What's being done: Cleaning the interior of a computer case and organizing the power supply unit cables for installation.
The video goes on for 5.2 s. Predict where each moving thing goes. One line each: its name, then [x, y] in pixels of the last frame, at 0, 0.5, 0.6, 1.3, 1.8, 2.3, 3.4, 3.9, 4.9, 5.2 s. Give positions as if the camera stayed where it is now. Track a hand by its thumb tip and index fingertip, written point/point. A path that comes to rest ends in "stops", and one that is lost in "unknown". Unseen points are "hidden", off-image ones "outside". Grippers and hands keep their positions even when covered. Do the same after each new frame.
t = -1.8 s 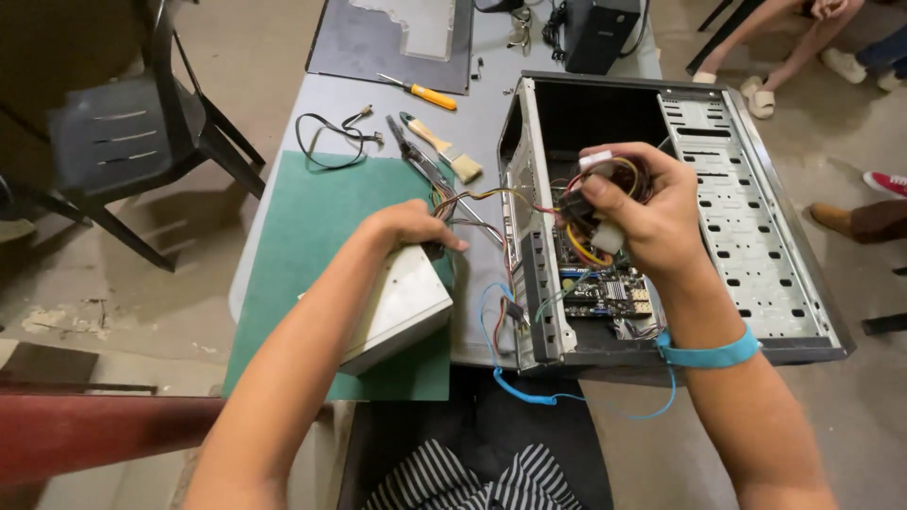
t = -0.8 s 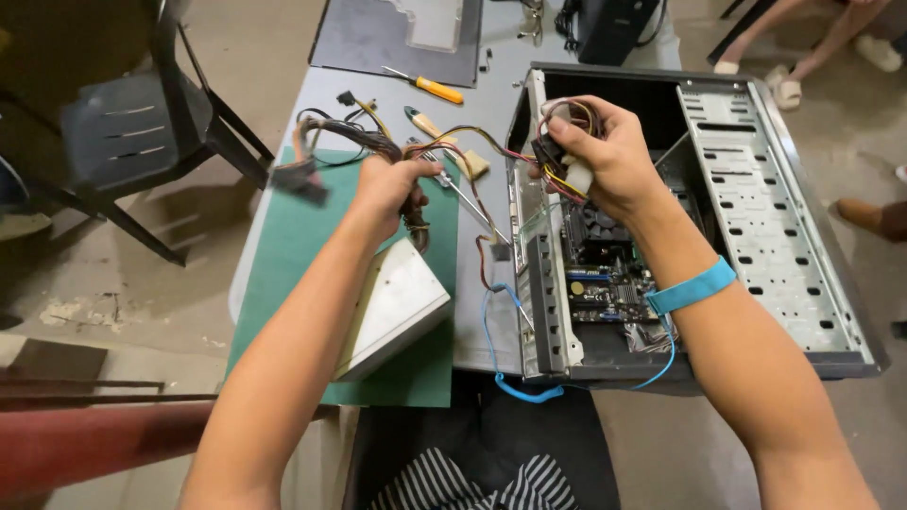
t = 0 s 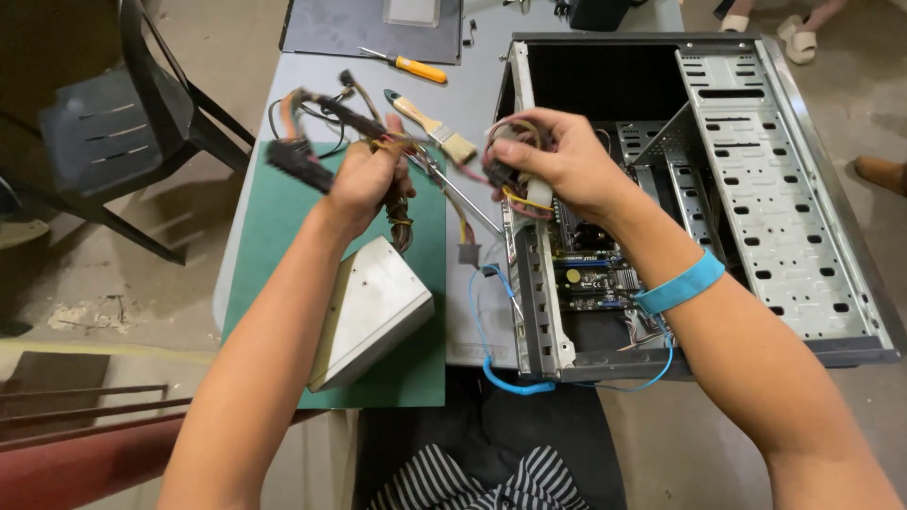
bundle of multicolored power supply cables: [516, 167] [470, 251] [463, 249] [494, 185] [534, 141] [525, 143] [472, 190] [457, 175] [469, 169] [464, 166]
left hand: [401, 115]/[411, 155] [441, 154]/[419, 190] [440, 158]/[424, 186] [417, 187]/[416, 191] [410, 196]/[405, 169] [423, 149]/[446, 125] [487, 189]/[488, 147] [455, 155]/[458, 121] [510, 208]/[477, 115] [488, 185]/[466, 130]
right hand: [492, 153]/[489, 134] [441, 247]/[433, 239] [438, 247]/[430, 236] [477, 172]/[477, 158] [512, 123]/[521, 111] [540, 92]/[517, 82] [491, 129]/[479, 120] [457, 165]/[465, 123] [465, 148]/[470, 127] [480, 146]/[457, 122]

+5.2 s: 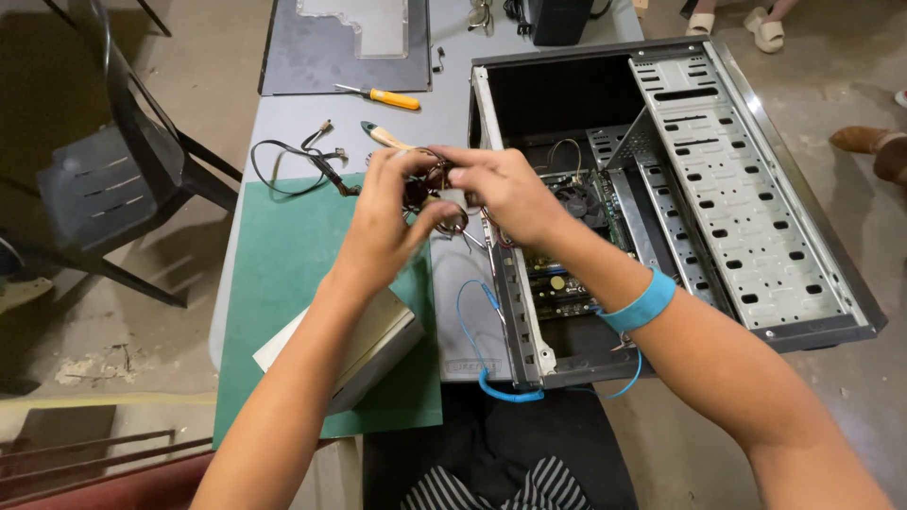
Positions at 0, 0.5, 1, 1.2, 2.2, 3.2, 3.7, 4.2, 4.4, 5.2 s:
silver power supply unit: [366, 346] [366, 346] [366, 346] [366, 346] [373, 338] [692, 47] [645, 85] [618, 114] [607, 109] [582, 111]
bundle of multicolored power supply cables: [432, 191] [308, 147] [286, 231] [268, 223] [376, 196] outside outside [804, 33] [783, 41] [728, 77]
left hand: [458, 207]/[431, 158] [299, 128]/[277, 122] [230, 188]/[249, 203] [229, 206]/[248, 216] [383, 400]/[328, 305] [595, 133]/outside [576, 127]/[662, 19] [564, 147]/[636, 58] [553, 146]/[614, 61] [538, 148]/[566, 69]
right hand: [445, 172]/[422, 150] [484, 201]/[483, 180] [508, 149]/[528, 125] [471, 140]/[470, 124] [371, 195]/[388, 203] outside outside outside/[780, 22] outside/[769, 28] outside/[716, 25]

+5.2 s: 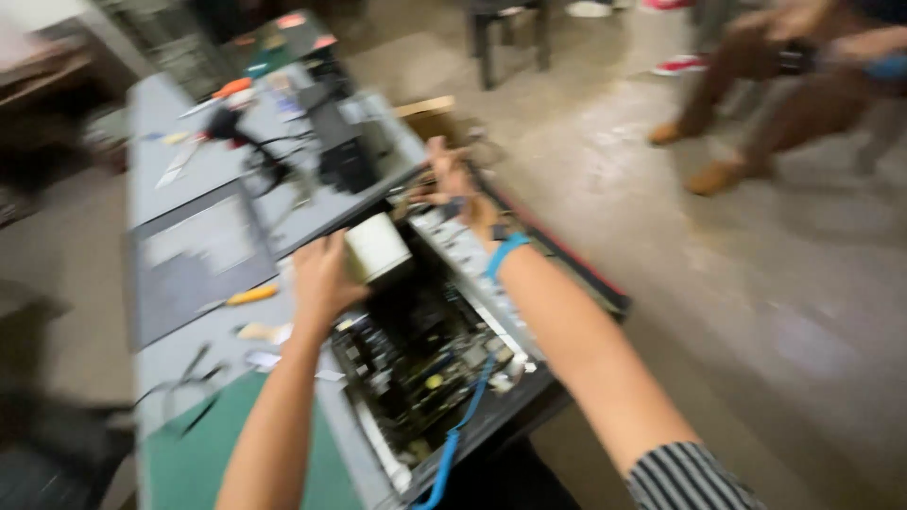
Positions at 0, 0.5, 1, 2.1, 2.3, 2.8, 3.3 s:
silver power supply unit: [373, 251] [361, 255] [363, 257] [353, 272] stops
bundle of multicolored power supply cables: [451, 184] [434, 180] [430, 176] [416, 174] stops
left hand: [359, 290]/[343, 231] [352, 294]/[328, 235] [359, 302]/[330, 244] [392, 291]/[392, 283] [426, 275]/[425, 277] [423, 282]/[422, 287] [425, 285]/[417, 289]
right hand: [429, 133]/[423, 158] [408, 144]/[407, 164] [403, 139]/[399, 163] [399, 144]/[403, 146] [403, 144]/[410, 143] [402, 145]/[406, 147] [404, 148]/[406, 151]

